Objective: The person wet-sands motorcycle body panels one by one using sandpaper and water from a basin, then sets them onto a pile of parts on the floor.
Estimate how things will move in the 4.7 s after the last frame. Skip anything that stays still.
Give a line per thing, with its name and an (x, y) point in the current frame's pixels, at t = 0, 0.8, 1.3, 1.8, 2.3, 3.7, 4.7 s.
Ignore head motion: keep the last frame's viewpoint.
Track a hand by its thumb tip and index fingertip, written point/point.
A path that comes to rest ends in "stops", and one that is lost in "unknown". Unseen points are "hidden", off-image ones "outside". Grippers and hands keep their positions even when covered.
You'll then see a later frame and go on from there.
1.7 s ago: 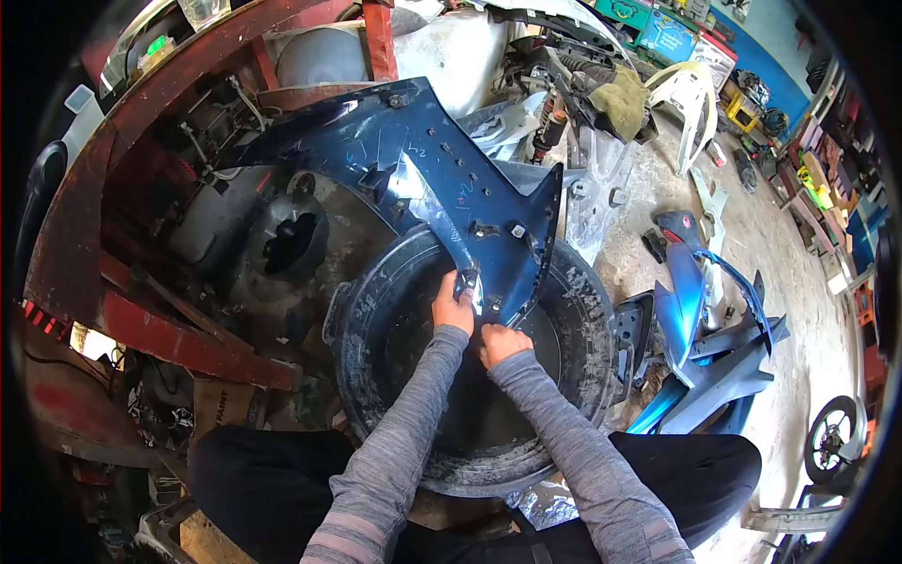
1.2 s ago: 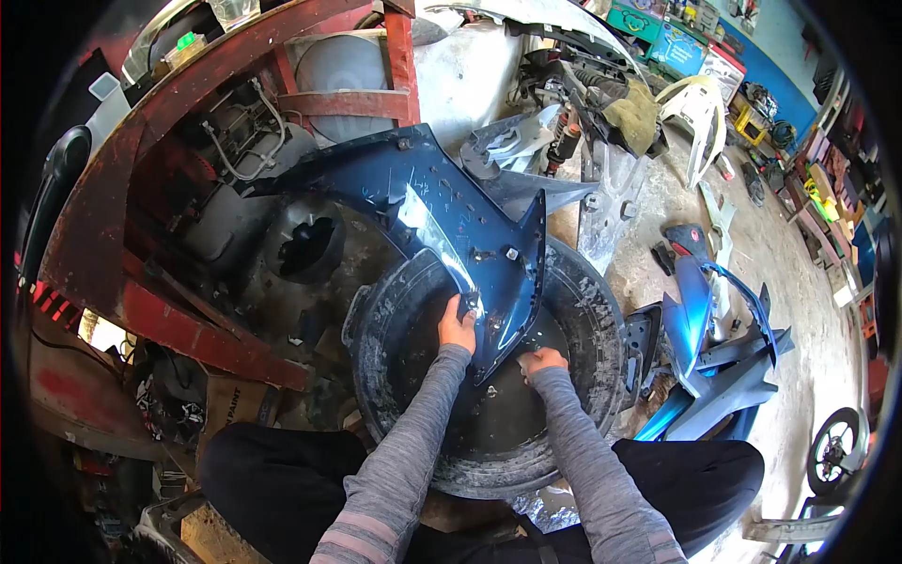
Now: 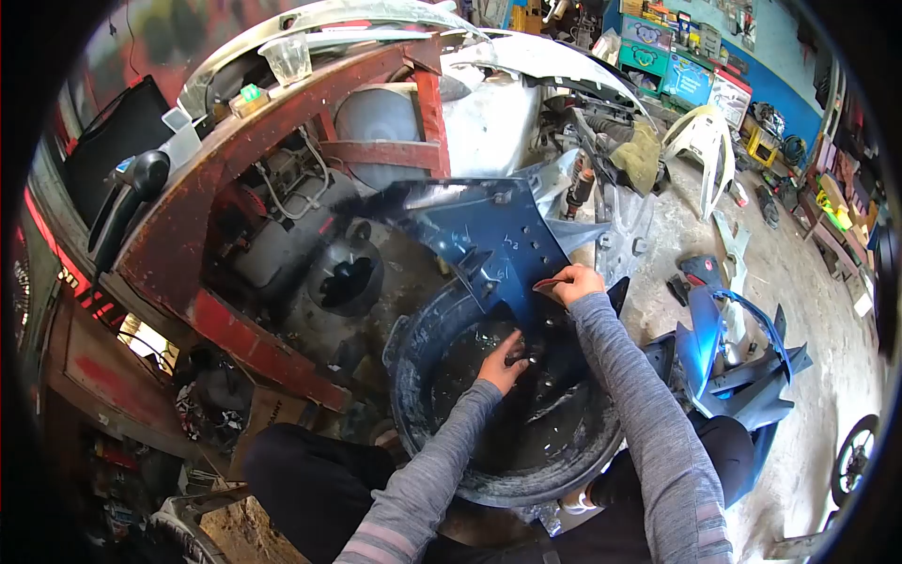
dark blue fairing panel: (490, 247) (488, 259) (500, 270) (508, 267) (518, 271) (502, 233) (521, 232)
reddish-brown sandpaper piece: (545, 286) (542, 267) (536, 265) (530, 263) (540, 418) (536, 356) (534, 372)
left hand: (524, 359)/(518, 330) (449, 290)/(458, 297) (476, 311)/(478, 302) (477, 303)/(475, 304) (470, 295)/(470, 296) (480, 269)/(475, 280) (475, 270)/(476, 276)
right hand: (555, 287)/(557, 279) (550, 259)/(556, 255) (552, 255)/(553, 251) (544, 257)/(544, 251) (542, 409)/(544, 407) (537, 342)/(532, 331) (544, 362)/(539, 347)

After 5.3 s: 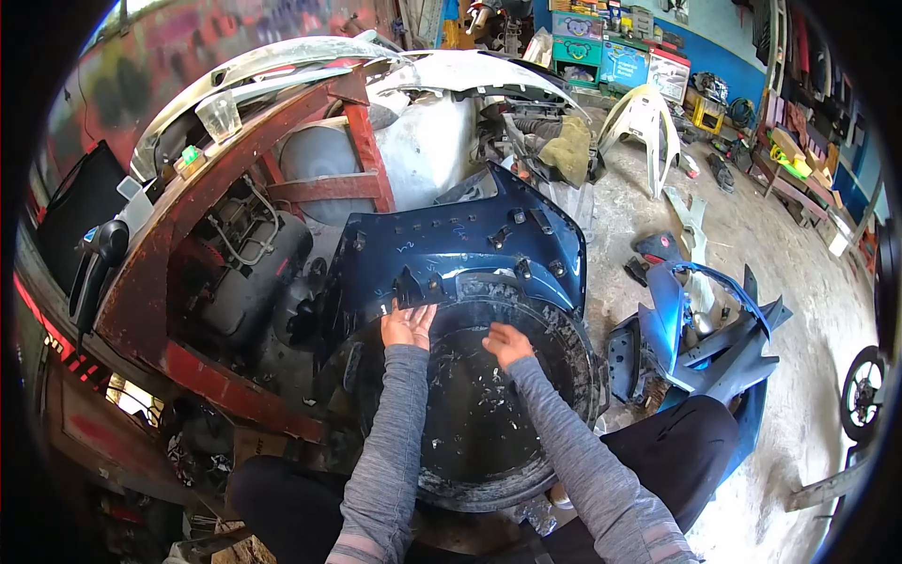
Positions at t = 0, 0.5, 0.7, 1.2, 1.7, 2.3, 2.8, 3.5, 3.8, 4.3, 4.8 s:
dark blue fairing panel: (451, 247) (446, 250) (426, 271) (467, 273) (540, 265) (538, 269) (519, 263) (550, 260) (568, 251) (559, 236) (610, 233)
left hand: (405, 302)/(402, 294) (386, 298)/(399, 289) (387, 293)/(398, 284) (402, 289)/(419, 277) (385, 336)/(422, 322) (461, 346)/(462, 332) (453, 345)/(451, 328) (502, 338)/(508, 326) (489, 331)/(498, 322) (496, 336)/(502, 325) (542, 326)/(555, 319)
right hand: (482, 337)/(490, 320) (465, 293)/(478, 283) (453, 251)/(458, 252) (466, 264)/(467, 264) (530, 305)/(527, 282) (540, 318)/(553, 292) (516, 336)/(523, 308) (552, 283)/(562, 279) (579, 270)/(586, 273) (557, 286)/(609, 274) (592, 298)/(595, 308)

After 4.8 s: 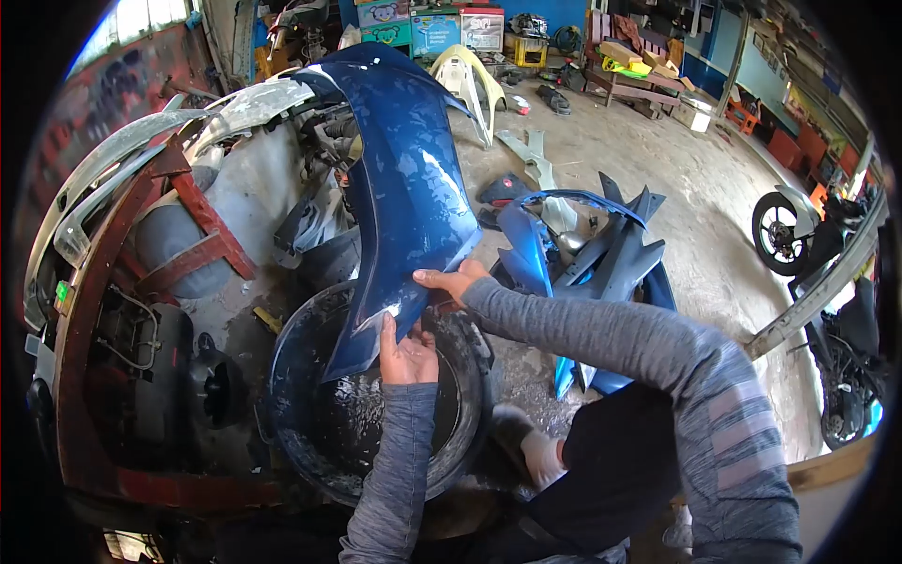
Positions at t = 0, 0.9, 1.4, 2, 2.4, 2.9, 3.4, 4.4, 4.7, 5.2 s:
dark blue fairing panel: (411, 204) (597, 209) (643, 243) (625, 254) (623, 256) (628, 254) (625, 246) (602, 254) stops
light blue U-shaped fairing: (524, 247) (524, 247) (524, 247) (523, 234) (514, 229) (484, 192) (479, 192) (310, 230) (260, 262) (241, 305)
left hand: (380, 315)/(392, 303) (541, 307)/(541, 297) (595, 299)/(580, 301) (559, 270)/(514, 259) (533, 267)/(499, 256) (505, 237)/(479, 222) (505, 240)/(475, 228) (373, 328)/(318, 335) (295, 361)/(283, 359) (290, 378)/(271, 377)
right hand: (417, 270)/(431, 276) (614, 234)/(614, 234) (646, 266)/(646, 264) (634, 277)/(635, 275) (632, 276)/(632, 274) (633, 274)/(633, 274) (621, 273)/(634, 283) (359, 301)/(351, 265) (309, 334)/(295, 296) (303, 361)/(283, 327)

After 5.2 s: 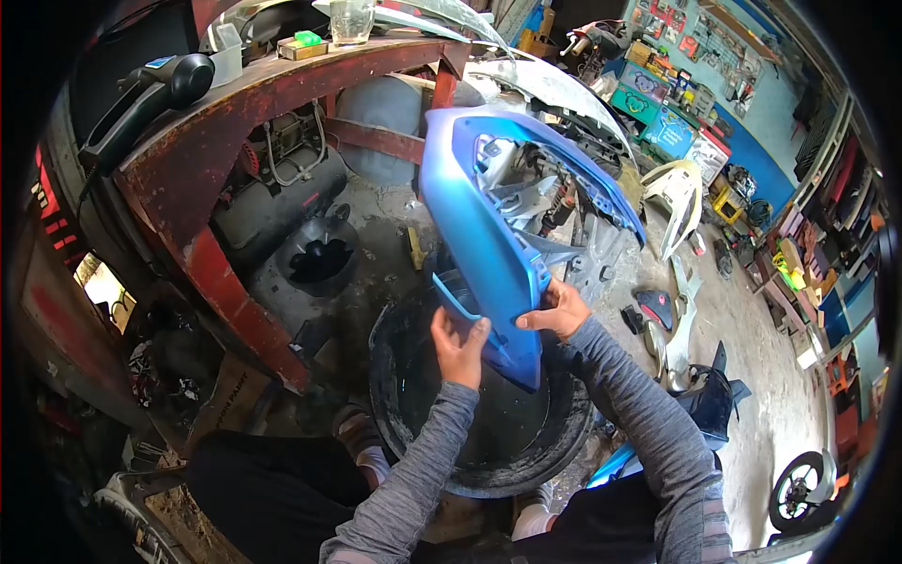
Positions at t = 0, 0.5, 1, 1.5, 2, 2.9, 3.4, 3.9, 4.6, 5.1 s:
light blue U-shaped fairing: (474, 226) (432, 296) (450, 281) (451, 259) (445, 236) (465, 256) (470, 286) (469, 289) (469, 284) (468, 291)
left hand: (484, 321)/(449, 302) (449, 305)/(393, 288) (454, 312)/(438, 302) (454, 330)/(449, 337) (459, 340)/(466, 343) (437, 292)/(396, 294) (449, 299)/(412, 303) (443, 304)/(413, 309) (453, 312)/(425, 290) (468, 416)/(472, 394)
right hand: (523, 320)/(518, 278) (538, 359)/(529, 324) (543, 352)/(523, 313) (495, 361)/(513, 340) (482, 369)/(503, 354) (467, 335)/(468, 306) (493, 403)/(495, 371) (452, 424)/(443, 389) (488, 380)/(486, 373) (489, 418)/(506, 377)

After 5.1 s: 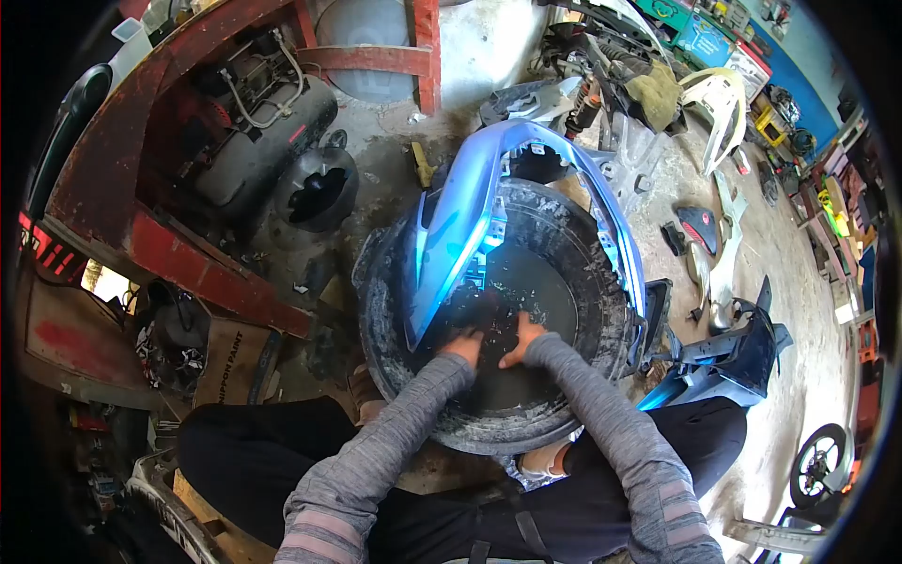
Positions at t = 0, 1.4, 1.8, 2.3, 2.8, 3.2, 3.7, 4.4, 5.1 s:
tan sandpaper sheet: hidden (534, 295) (523, 301) (535, 288) (516, 317) (500, 350) (500, 349) (505, 358) (534, 223)
small tan sandpaper piece: hidden (471, 309) (491, 318) (507, 321) (497, 334) (483, 334) hidden hidden hidden
left hand: (478, 356)/(483, 329) (499, 319)/(475, 300) (511, 320)/(499, 303) (482, 300)/(491, 300) (499, 335)/(492, 318) (497, 334)/(487, 321) (491, 342)/(483, 315) (484, 334)/(469, 314) (424, 329)/(406, 308)
right hand: (504, 357)/(525, 306) (561, 279)/(546, 267) (509, 314)/(514, 288) (531, 305)/(527, 279) (501, 322)/(502, 301) (493, 325)/(489, 327) (498, 345)/(502, 333) (500, 345)/(507, 331) (535, 237)/(535, 217)

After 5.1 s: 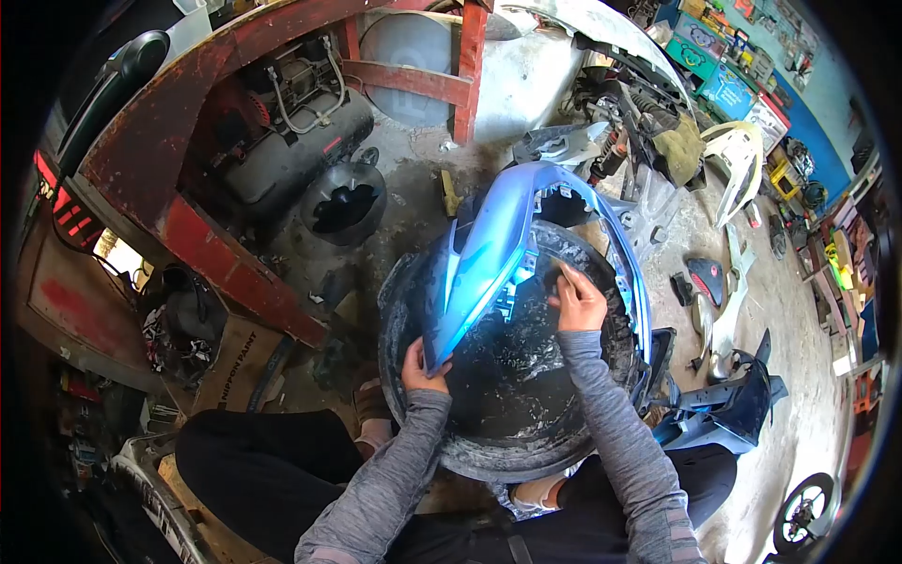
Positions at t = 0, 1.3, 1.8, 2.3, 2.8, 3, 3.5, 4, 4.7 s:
light blue U-shaped fairing: (495, 244) (505, 224) (500, 226) (500, 225) (501, 223) (505, 221) (499, 235) (504, 220) (527, 201)
tan sandpaper sheet: (560, 266) (512, 282) (546, 225) (546, 230) (495, 313) (482, 324) (533, 247) hidden hidden
left hand: (440, 355)/(426, 333) (426, 307)/(442, 321) (427, 303)/(448, 314) (433, 300)/(454, 310) (435, 296)/(461, 295) (437, 292)/(461, 292) (435, 322)/(444, 333) (499, 293)/(447, 241) (509, 280)/(489, 201)
right hand: (559, 280)/(561, 261) (516, 301)/(496, 270) (541, 255)/(537, 220) (533, 258)/(525, 226) (490, 353)/(470, 319) (484, 373)/(455, 344) (529, 278)/(516, 249) (543, 264)/(525, 236) (561, 245)/(541, 217)

